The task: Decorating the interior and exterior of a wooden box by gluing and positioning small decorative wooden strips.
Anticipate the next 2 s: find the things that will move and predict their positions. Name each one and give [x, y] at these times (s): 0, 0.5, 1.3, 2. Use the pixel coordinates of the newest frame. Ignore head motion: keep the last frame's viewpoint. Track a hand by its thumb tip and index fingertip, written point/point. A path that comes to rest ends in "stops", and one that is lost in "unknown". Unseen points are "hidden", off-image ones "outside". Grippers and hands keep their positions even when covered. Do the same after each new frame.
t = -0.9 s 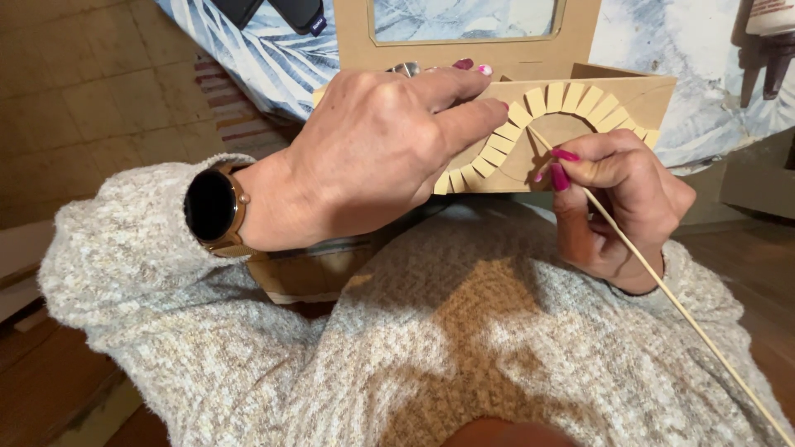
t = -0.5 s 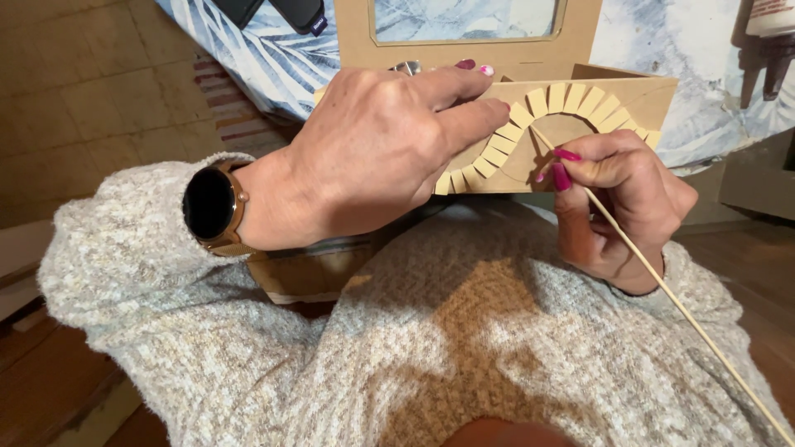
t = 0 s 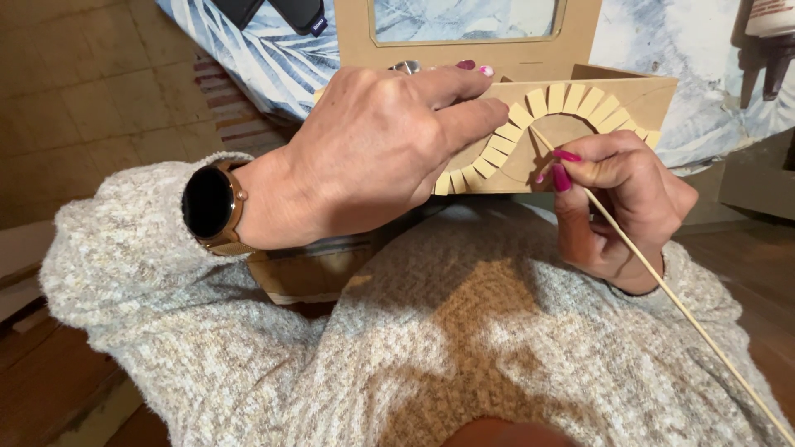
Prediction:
thin wooden skewer: [657, 278] [617, 205] [562, 103] [558, 102]
left hand: [449, 129]/[492, 103] [480, 158]/[503, 112] [595, 235]/[611, 199] [596, 223]/[612, 189]
right hand: [560, 168]/[570, 169] [711, 39]/[672, 66] [554, 68]/[569, 92] [551, 50]/[562, 80]

